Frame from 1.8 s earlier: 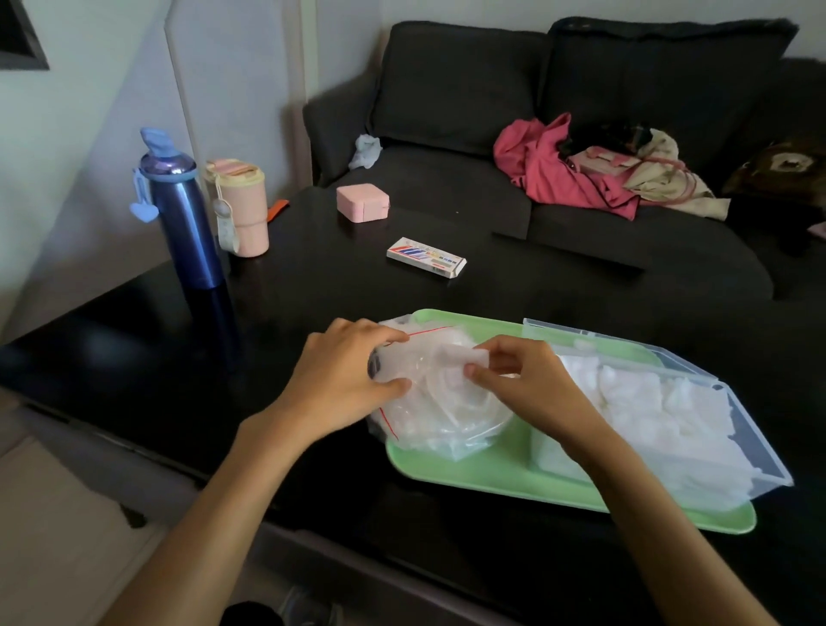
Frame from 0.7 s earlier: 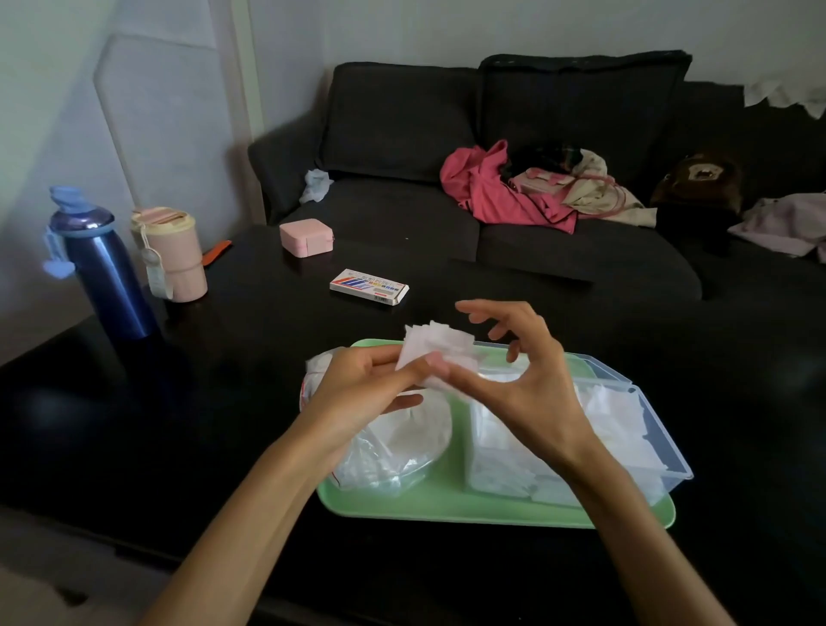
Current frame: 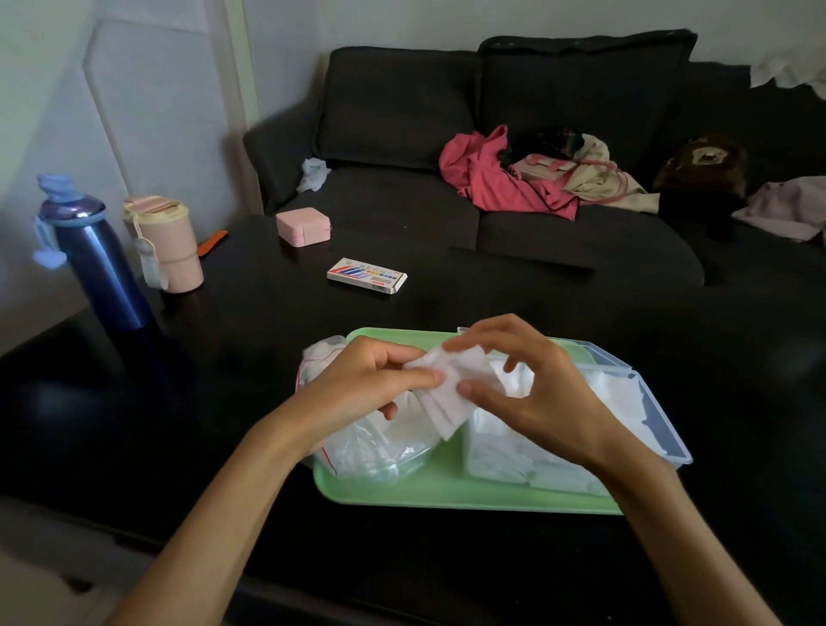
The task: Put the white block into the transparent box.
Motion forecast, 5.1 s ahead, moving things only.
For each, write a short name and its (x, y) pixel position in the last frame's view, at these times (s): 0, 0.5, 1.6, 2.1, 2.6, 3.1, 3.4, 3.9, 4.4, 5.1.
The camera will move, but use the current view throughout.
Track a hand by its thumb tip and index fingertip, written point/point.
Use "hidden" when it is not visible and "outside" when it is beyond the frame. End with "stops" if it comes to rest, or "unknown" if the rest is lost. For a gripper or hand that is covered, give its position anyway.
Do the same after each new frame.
white cotton pad stack: (452, 385) (533, 363) (603, 379) (611, 367) (615, 397) (651, 352) (623, 374) (614, 394) stops
left hand: (443, 372)/(453, 370) (501, 336)/(524, 356) (591, 386)/(595, 384) (564, 336)/(584, 353) (585, 351)/(609, 383) (642, 339)/(648, 338) (610, 361)/(584, 350) (605, 370)/(595, 359) (602, 386)/(592, 370) (352, 404)/(346, 386)
right hand: (456, 382)/(446, 347) (540, 351)/(545, 329) (588, 396)/(596, 356) (634, 379)/(647, 362) (614, 399)/(612, 376) (654, 345)/(660, 319) (639, 368)/(662, 353) (624, 395)/(615, 365) (618, 411)/(609, 383) (447, 383)/(442, 371)

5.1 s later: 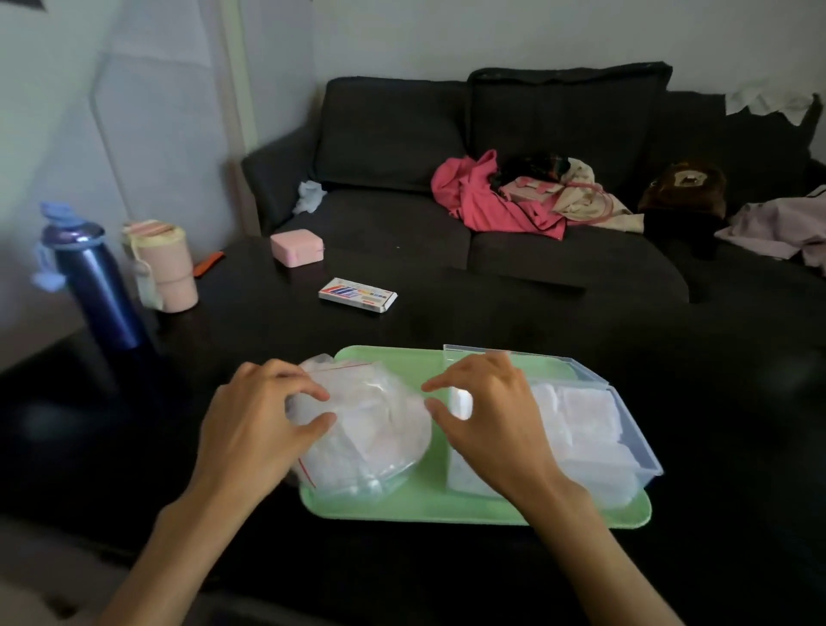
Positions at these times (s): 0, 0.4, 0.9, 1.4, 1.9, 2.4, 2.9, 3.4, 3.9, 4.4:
clear zip bag with red stripe: (361, 426) (328, 430) (336, 435) (354, 428) (354, 428) (354, 428) (354, 428) (354, 428) (329, 432) (345, 426)
white cotton pad stack: hidden hidden (359, 404) (443, 361) (597, 415) (588, 415) (588, 410) stops
left hand: (336, 419)/(330, 402) (311, 425)/(309, 401) (316, 416)/(306, 389) (426, 327)/(425, 356) (587, 406)/(571, 404) (595, 445)/(578, 423) (557, 389)/(560, 387) (315, 460)/(312, 414) (314, 461)/(313, 411) (311, 446)/(308, 399)
right hand: (427, 398)/(422, 387) (331, 426)/(349, 389) (360, 396)/(368, 399) (456, 358)/(441, 358) (603, 415)/(629, 393) (602, 447)/(608, 427) (591, 400)/(591, 385) (332, 437)/(352, 411) (340, 420)/(345, 403) (363, 395)/(371, 398)

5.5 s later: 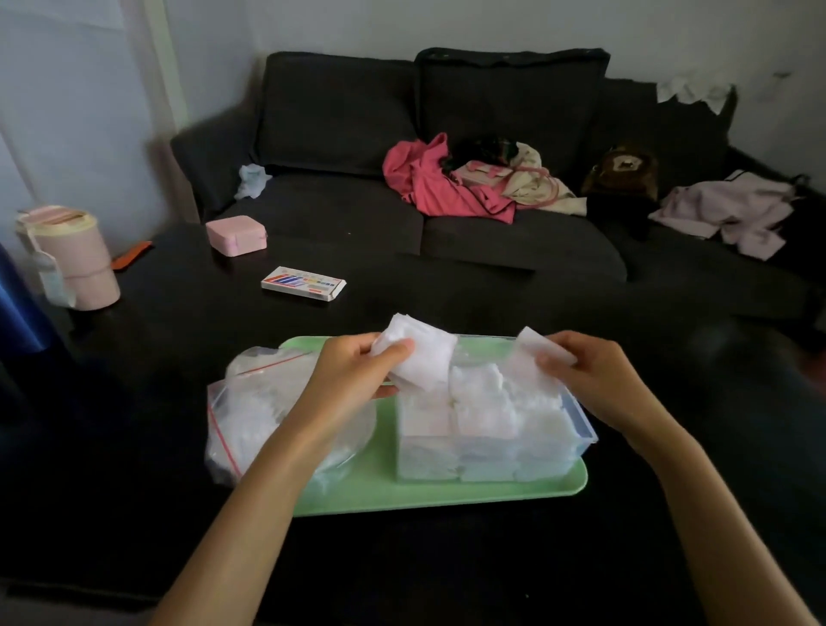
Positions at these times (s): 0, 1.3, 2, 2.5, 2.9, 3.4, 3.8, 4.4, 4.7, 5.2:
clear zip bag with red stripe: (271, 410) (271, 410) (271, 410) (271, 410) (271, 410) (271, 410) (295, 420) (303, 415) (299, 406) (299, 406)
white cotton pad stack: (418, 351) (521, 357) (533, 407) (558, 421) (557, 429) stops
white cotton pad stack: hidden hidden hidden hidden hidden hidden hidden (323, 382) (345, 343) (421, 348)
left hand: (410, 338)/(419, 342) (493, 360)/(513, 360) (499, 399)/(510, 390) (547, 416)/(545, 392) (552, 418)/(548, 403) (305, 392)/(318, 388) (274, 443)/(246, 406) (277, 428)/(254, 381) (271, 336)/(278, 317) (408, 352)/(404, 332)
right hand: (538, 358)/(526, 350) (523, 354)/(516, 359) (542, 393)/(544, 379) (560, 419)/(571, 415) (559, 432)/(547, 418) (419, 376)/(407, 370) (309, 427)/(292, 394) (329, 380)/(340, 371) (353, 345)/(364, 346) (432, 340)/(424, 335)

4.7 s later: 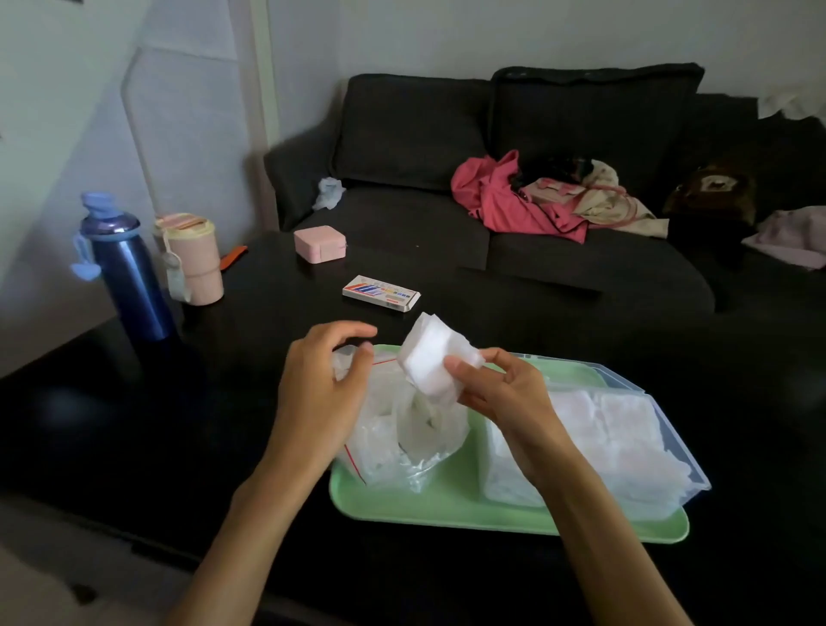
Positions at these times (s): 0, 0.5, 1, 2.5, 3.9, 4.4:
white cotton pad stack: (438, 356) (521, 369) (621, 374) (529, 427) (531, 431) (532, 437)
left hand: (371, 344)/(379, 327) (502, 371)/(497, 350) (597, 363)/(593, 366) (490, 392)/(492, 395) (511, 400)/(523, 400) (513, 438)/(528, 414)
right hand: (448, 360)/(455, 361) (531, 362)/(519, 356) (648, 367)/(608, 366) (528, 404)/(506, 385) (558, 409)/(544, 393) (555, 448)/(540, 428)

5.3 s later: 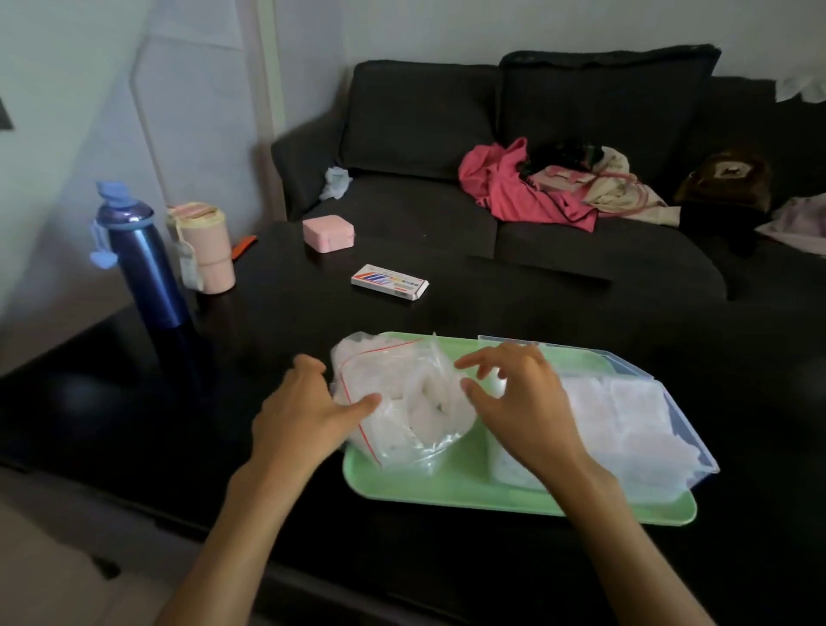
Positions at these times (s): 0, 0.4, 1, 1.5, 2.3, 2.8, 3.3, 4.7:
clear zip bag with red stripe: (403, 400) (373, 396) (423, 403) (423, 403) (423, 403) (358, 404) (372, 401) (383, 392)
white cotton pad stack: hidden hidden (470, 382) (534, 377) (516, 386) stops
white cotton pad stack: hidden hidden hidden hidden hidden hidden (383, 397) (508, 328)
left hand: (379, 394)/(321, 369) (360, 387)/(333, 364) (456, 333)/(457, 358) (513, 358)/(509, 356) (417, 353)/(407, 349) (350, 409)/(327, 384) (352, 403)/(323, 380) (497, 308)/(500, 314)
right hand: (463, 375)/(453, 362) (382, 376)/(415, 376) (473, 382)/(460, 381) (540, 380)/(555, 372) (494, 350)/(488, 341) (364, 417)/(378, 391) (383, 402)/(398, 399) (509, 327)/(524, 317)

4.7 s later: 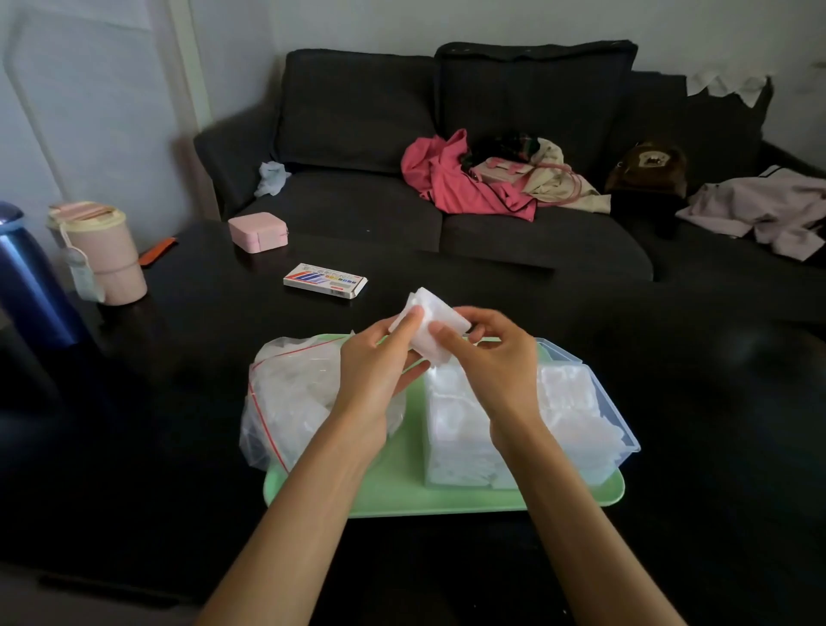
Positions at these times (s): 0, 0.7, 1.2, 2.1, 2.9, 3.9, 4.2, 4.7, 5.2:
clear zip bag with red stripe: (303, 400) (303, 400) (303, 400) (291, 412) (301, 413) (307, 392) stops
white cotton pad stack: (430, 324) (457, 376) (457, 388) (445, 386) (445, 386) hidden hidden hidden hidden
white cotton pad stack: hidden hidden hidden hidden (317, 395) (470, 358) (496, 353) (511, 359) (496, 358)
left hand: (419, 303)/(426, 310) (449, 360)/(439, 345) (443, 373)/(437, 359) (256, 443)/(242, 404) (257, 413)/(255, 382) (454, 337)/(470, 344) (442, 310)/(463, 339) (460, 347)/(460, 355) (445, 360)/(435, 340)
right hand: (434, 322)/(450, 311) (457, 374)/(466, 369) (456, 381)/(452, 363) (312, 404)/(309, 395) (316, 405)/(323, 395) (481, 349)/(486, 347) (547, 344)/(547, 330) (570, 358)/(586, 335) (536, 361)/(532, 337)

